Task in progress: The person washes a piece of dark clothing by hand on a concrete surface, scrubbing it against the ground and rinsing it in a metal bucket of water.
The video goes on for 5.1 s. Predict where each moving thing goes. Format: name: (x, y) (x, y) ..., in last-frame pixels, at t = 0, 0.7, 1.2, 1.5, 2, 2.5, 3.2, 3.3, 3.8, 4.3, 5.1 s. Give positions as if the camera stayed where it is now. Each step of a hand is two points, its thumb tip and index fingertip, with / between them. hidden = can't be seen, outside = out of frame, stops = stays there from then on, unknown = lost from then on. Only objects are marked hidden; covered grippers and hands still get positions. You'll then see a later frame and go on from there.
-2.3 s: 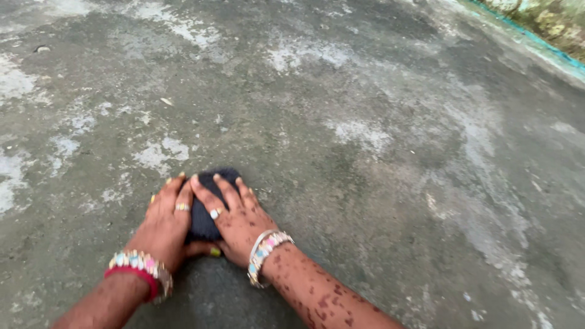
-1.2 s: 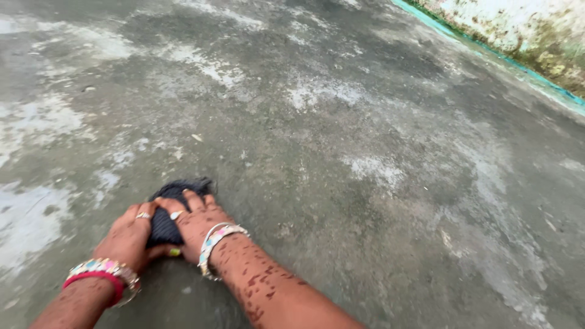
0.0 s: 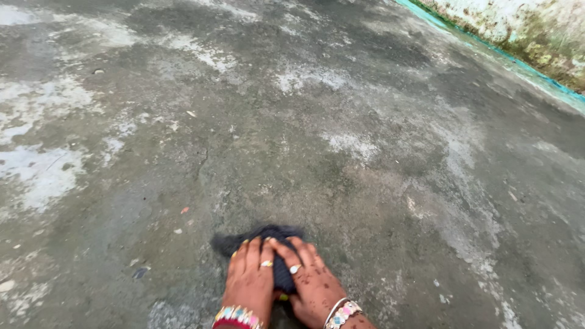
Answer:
dark cloth garment: (272, 254) (268, 181) (261, 165) (254, 178) (246, 225) (257, 244) (344, 261) (363, 260) (402, 241) (406, 202) (452, 274)
left hand: (278, 292)/(269, 237) (267, 179)/(259, 145) (254, 157)/(249, 130) (253, 178)/(242, 148) (242, 247)/(237, 207) (244, 249)/(239, 233) (329, 263)/(327, 259) (346, 260)/(344, 256) (385, 240)/(381, 220) (396, 207)/(392, 179) (440, 279)/(438, 257)
right hand: (287, 294)/(276, 240) (281, 174)/(266, 138) (270, 158)/(256, 127) (260, 174)/(249, 144) (244, 246)/(244, 208) (260, 274)/(251, 242) (368, 300)/(345, 263) (390, 300)/(364, 258) (425, 250)/(405, 217) (421, 211)/(405, 180) (486, 298)/(460, 257)

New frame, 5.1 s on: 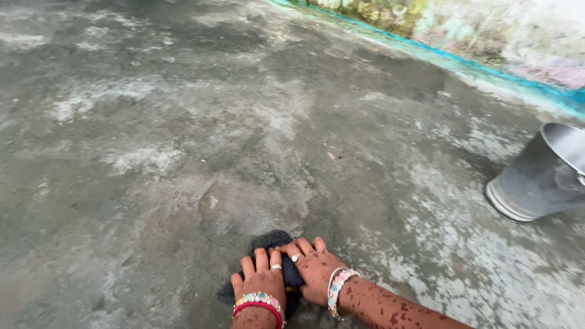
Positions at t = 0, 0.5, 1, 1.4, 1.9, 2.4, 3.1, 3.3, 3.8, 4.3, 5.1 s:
dark cloth garment: (279, 270) (291, 256) (291, 187) (290, 191) (301, 247) (418, 246) (549, 225) (558, 231) (570, 228) (548, 224) (500, 285)
metal bucket: (544, 174) (544, 174) (544, 174) (544, 174) (544, 174) (544, 174) (544, 174) (544, 174) outside outside outside
left hand: (272, 278)/(273, 253) (280, 248)/(281, 225) (283, 187)/(281, 165) (284, 191)/(283, 173) (291, 262)/(292, 229) (411, 244)/(410, 209) (535, 212)/(536, 176) (545, 208)/(542, 173) (548, 202)/(557, 162) (524, 202)/(544, 158) (468, 252)/(481, 191)
right hand: (304, 287)/(280, 250) (300, 259)/(290, 223) (296, 193)/(288, 164) (298, 200)/(290, 171) (310, 266)/(300, 230) (428, 253)/(418, 211) outside (584, 175)/outside outside (582, 198)/outside (551, 231)/(562, 214)

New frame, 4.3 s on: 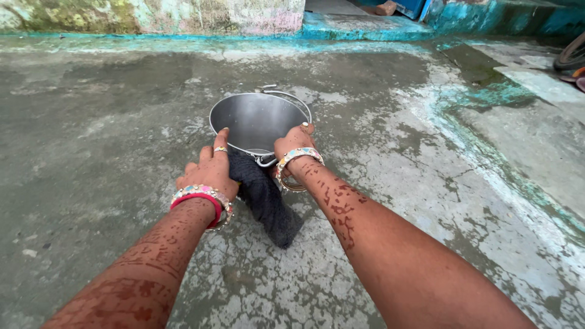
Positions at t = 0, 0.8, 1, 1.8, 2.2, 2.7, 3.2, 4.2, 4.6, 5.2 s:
dark cloth garment: (261, 195) outside outside outside outside outside outside (29, 238) (97, 257) (31, 281)
metal bucket: (261, 136) (180, 223) (145, 268) outside outside stops
left hand: (229, 188)/(223, 130) outside/(103, 250) outside/(46, 314) outside outside outside outside (15, 210)/outside (38, 231)/(41, 210) outside/(27, 242)
right hand: (283, 145)/(308, 132) (220, 235)/(235, 199) (191, 283)/(209, 238) outside outside outside outside outside (67, 239)/(62, 234) outside/(35, 274)

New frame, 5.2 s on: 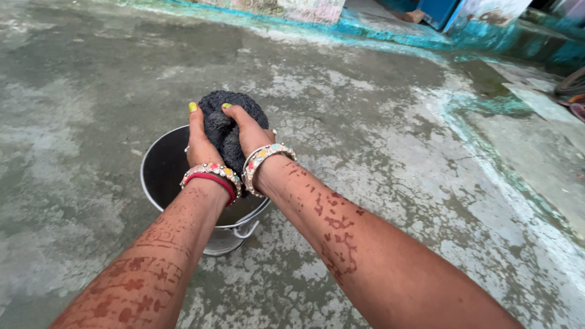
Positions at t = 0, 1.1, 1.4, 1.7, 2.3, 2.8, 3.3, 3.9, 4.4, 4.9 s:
dark cloth garment: (229, 128) (212, 154) (231, 199) (230, 210) (231, 216) (211, 165) (217, 200) (203, 159) (207, 146) (213, 163)
left hand: (189, 108)/(218, 112) (204, 133)/(178, 150) (210, 156)/(189, 183) (209, 161)/(197, 188) (197, 162)/(203, 190) (171, 133)/(202, 142) (198, 159)/(187, 176) (167, 106)/(188, 127) (165, 107)/(209, 120) (190, 150)/(177, 149)
right hand: (227, 107)/(226, 127) (216, 130)/(202, 145) (208, 172)/(222, 198) (207, 183)/(225, 201) (213, 198)/(230, 207) (231, 132)/(231, 139) (199, 179)/(219, 193) (204, 106)/(178, 151) (222, 110)/(211, 119) (223, 131)/(213, 142)

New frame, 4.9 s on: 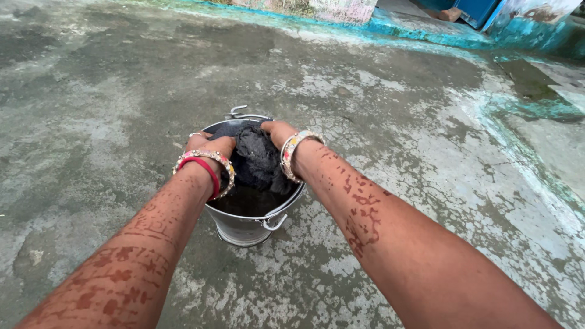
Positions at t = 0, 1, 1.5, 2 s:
dark cloth garment: (252, 157) (254, 184) (258, 202) (240, 162)
left hand: (233, 143)/(220, 142) (244, 160)/(234, 150) (244, 193)/(242, 186) (240, 127)/(249, 116)
right hand: (264, 126)/(254, 137) (254, 181)/(256, 163) (257, 191)/(248, 173) (261, 184)/(271, 135)

